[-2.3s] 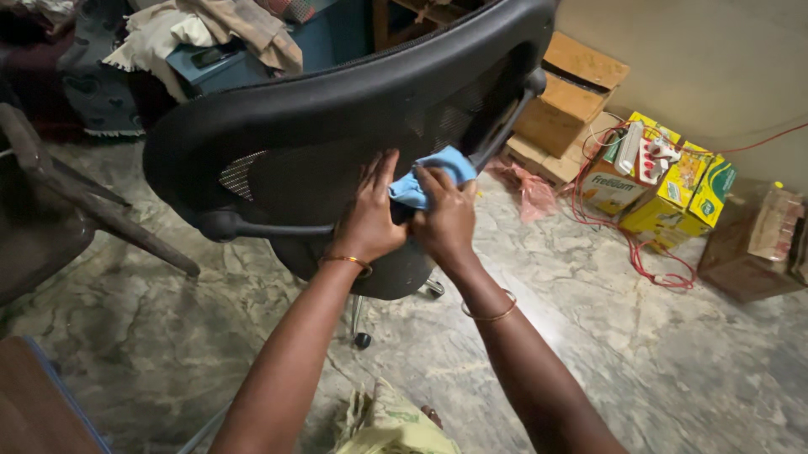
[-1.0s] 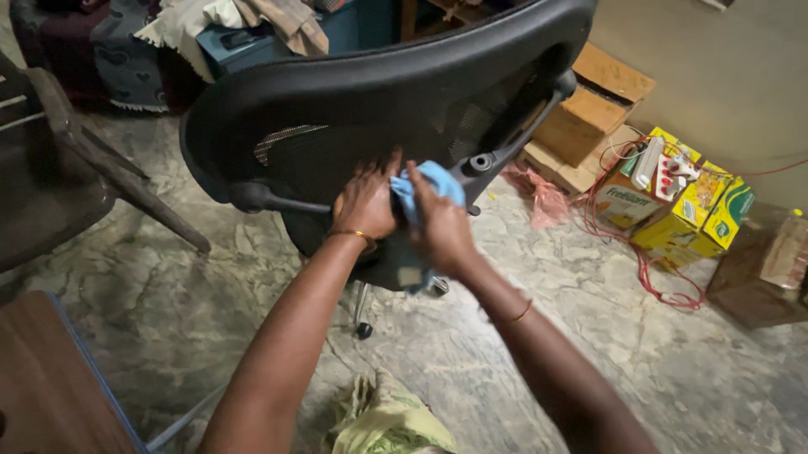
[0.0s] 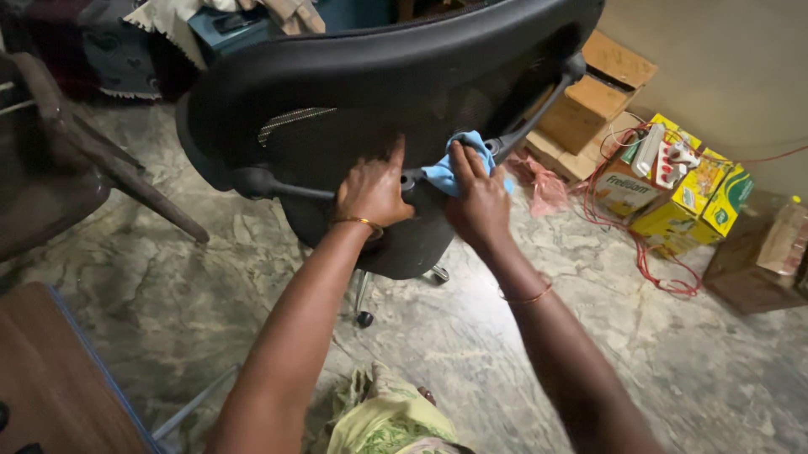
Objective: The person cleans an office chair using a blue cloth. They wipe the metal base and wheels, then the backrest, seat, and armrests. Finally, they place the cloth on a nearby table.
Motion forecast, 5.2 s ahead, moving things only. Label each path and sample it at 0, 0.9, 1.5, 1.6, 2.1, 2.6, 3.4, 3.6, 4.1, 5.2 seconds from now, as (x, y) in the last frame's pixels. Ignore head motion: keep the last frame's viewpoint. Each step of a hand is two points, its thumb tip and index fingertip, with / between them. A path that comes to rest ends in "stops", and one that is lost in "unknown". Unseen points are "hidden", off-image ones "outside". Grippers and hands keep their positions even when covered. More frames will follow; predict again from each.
blue cloth: (461, 161) (370, 200) (451, 213) (474, 207) (482, 201) (535, 178) (478, 221) (453, 239) (500, 213) (435, 258)
black mesh office chair: (385, 136) (404, 131) (405, 126) (404, 124) (423, 126) (420, 135) (439, 128) (440, 129) (449, 140) (432, 165)
left hand: (406, 212)/(395, 134) (342, 203)/(341, 137) (394, 234)/(372, 135) (431, 220)/(409, 145) (473, 213)/(462, 167) (556, 165)/(535, 127) (529, 185)/(544, 132) (528, 181)/(545, 133) (529, 187)/(520, 152) (457, 233)/(446, 179)
right hand: (458, 195)/(456, 142) (354, 234)/(350, 179) (452, 240)/(454, 205) (466, 222)/(482, 187) (497, 191)/(486, 188) (532, 164)/(513, 172) (498, 203)/(474, 205) (476, 215)/(453, 220) (497, 216)/(498, 199) (440, 254)/(447, 251)

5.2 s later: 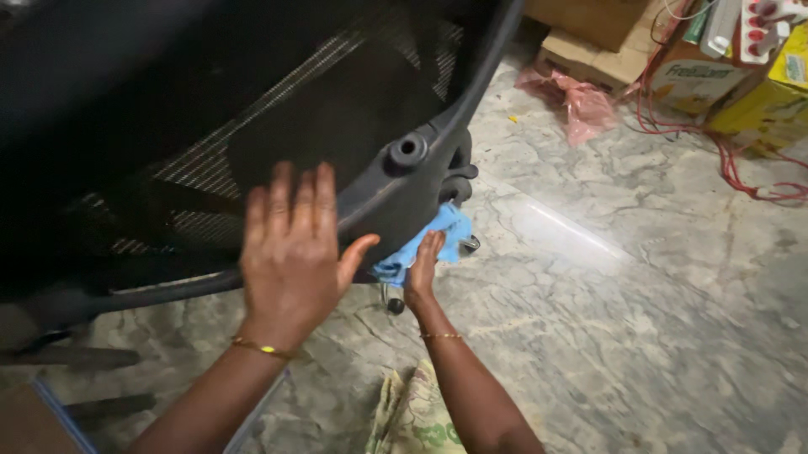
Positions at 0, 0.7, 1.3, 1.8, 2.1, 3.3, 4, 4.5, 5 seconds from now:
blue cloth: (427, 240) (419, 239) (415, 265) (434, 248) (445, 221) (460, 170) (452, 188) (455, 173) (466, 150)
black mesh office chair: (290, 151) (250, 153) (253, 155) (273, 164) (274, 165) (276, 156) (257, 158) (255, 153) (250, 160)
left hand: (372, 241)/(320, 168) (329, 241)/(352, 206) (355, 306)/(383, 288) (383, 298)/(344, 276) (387, 277)/(369, 268) (453, 273)/(452, 232) (438, 241)/(433, 208) stops
right hand: (429, 235)/(445, 225) (366, 271)/(361, 243) (388, 277)/(370, 261) (435, 265)/(444, 229) (445, 241)/(440, 208) (440, 203)/(446, 181) (453, 181)/(460, 177) (456, 209)/(442, 181) (470, 153)/(472, 141)

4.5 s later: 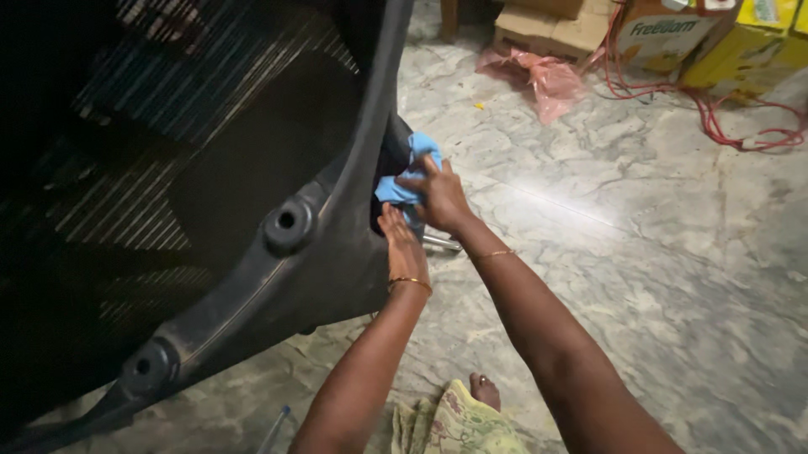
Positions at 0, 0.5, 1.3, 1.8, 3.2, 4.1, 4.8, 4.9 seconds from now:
blue cloth: (410, 173) (412, 148) (402, 163) (429, 182) (434, 193) (437, 205) (430, 237) (432, 216)
left hand: (413, 244)/(401, 214) (421, 246)/(402, 209) (435, 255)/(406, 209) (428, 245)/(405, 199) (421, 249)/(405, 198) (419, 240)/(406, 202) stops
right hand: (420, 206)/(400, 183) (416, 150)/(417, 138) (411, 187)/(407, 154) (435, 178)/(427, 170) (424, 207)/(446, 187) (425, 226)/(432, 207) (428, 238)/(420, 233) (429, 222)/(426, 213)

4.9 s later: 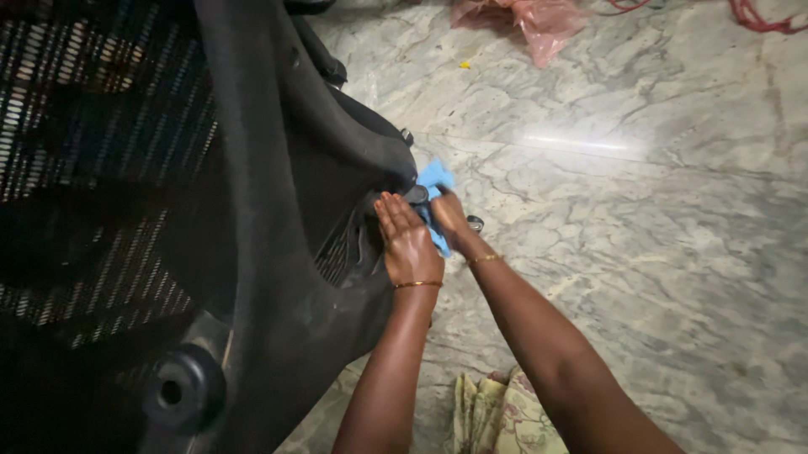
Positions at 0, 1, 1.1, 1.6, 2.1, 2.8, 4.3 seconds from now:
blue cloth: (434, 192) (453, 249) (453, 251) (441, 218) (434, 190) (439, 267) (421, 284)
black mesh office chair: (208, 252) (215, 258) (215, 264) (213, 268) (227, 265) (235, 267) (233, 274)
left hand: (417, 230)/(394, 196) (432, 268)/(422, 234) (431, 273)/(422, 240) (430, 277)/(417, 244) (418, 308)/(422, 269) (428, 310)/(427, 275) (372, 360)/(381, 328)
right hand: (432, 199)/(428, 190) (444, 265)/(443, 252) (434, 268)/(438, 250) (433, 228)/(435, 216) (436, 227)/(436, 215) (421, 260)/(395, 257) (399, 309)/(409, 286)

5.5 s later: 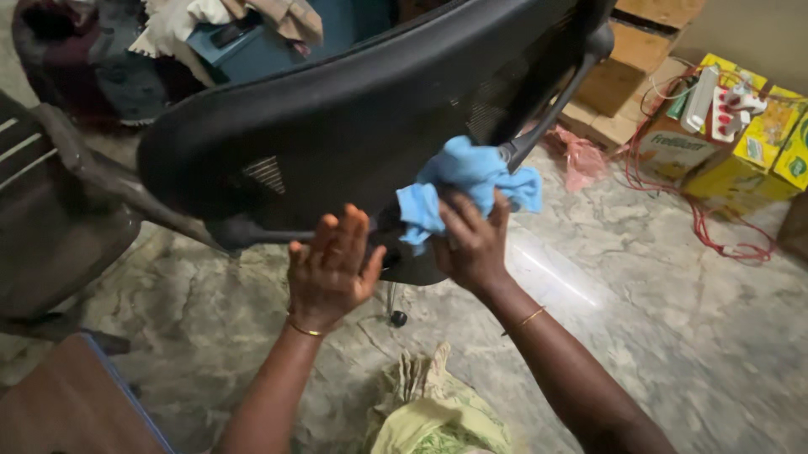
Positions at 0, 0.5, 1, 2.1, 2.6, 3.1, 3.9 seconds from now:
blue cloth: (462, 180) (403, 191) (405, 173) (423, 16) (279, 70) (287, 92) (393, 71)
black mesh office chair: (379, 145) (379, 145) (379, 145) (372, 174) (373, 171) (355, 186) (383, 202)
left hand: (378, 250)/(359, 213) (320, 245)/(306, 202) (308, 213)/(173, 148) (231, 165)/(124, 104) (199, 147)/(138, 92) (228, 185)/(157, 143) (305, 227)/(273, 207)
right hand: (431, 232)/(436, 202) (344, 244)/(342, 216) (424, 213)/(399, 181) (401, 69)/(396, 13) (196, 139)/(196, 47) (246, 157)/(231, 73) (374, 80)/(372, 33)

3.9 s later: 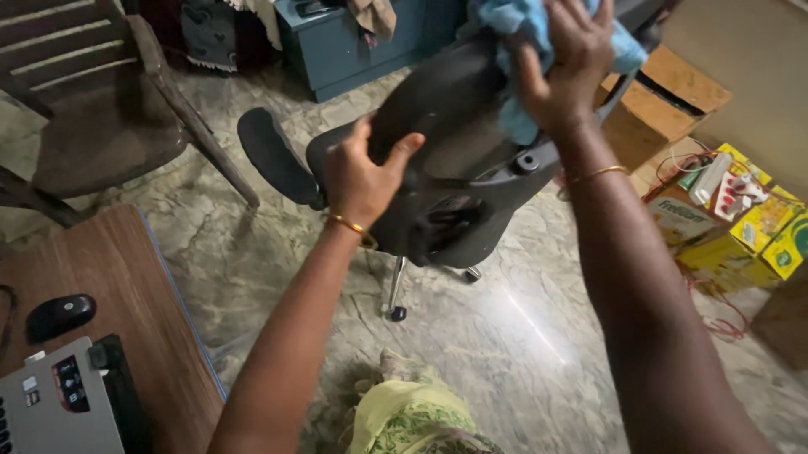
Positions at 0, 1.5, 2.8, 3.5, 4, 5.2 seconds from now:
blue cloth: (537, 38) (586, 79) (642, 68) (655, 59) (646, 44) (476, 305)
black mesh office chair: (448, 158) (455, 175) (467, 166) (458, 171) (449, 168) (455, 200)
left hand: (423, 136)/(387, 119) (468, 203)/(459, 159) (375, 251)/(355, 232) (390, 265)/(366, 249) (395, 276)/(368, 271) (444, 348)/(414, 331)
right hand: (523, 39)/(532, 4) (556, 122)/(561, 86) (625, 92)/(639, 58) (644, 85)/(653, 57) (645, 78)/(654, 43) (439, 323)/(451, 308)

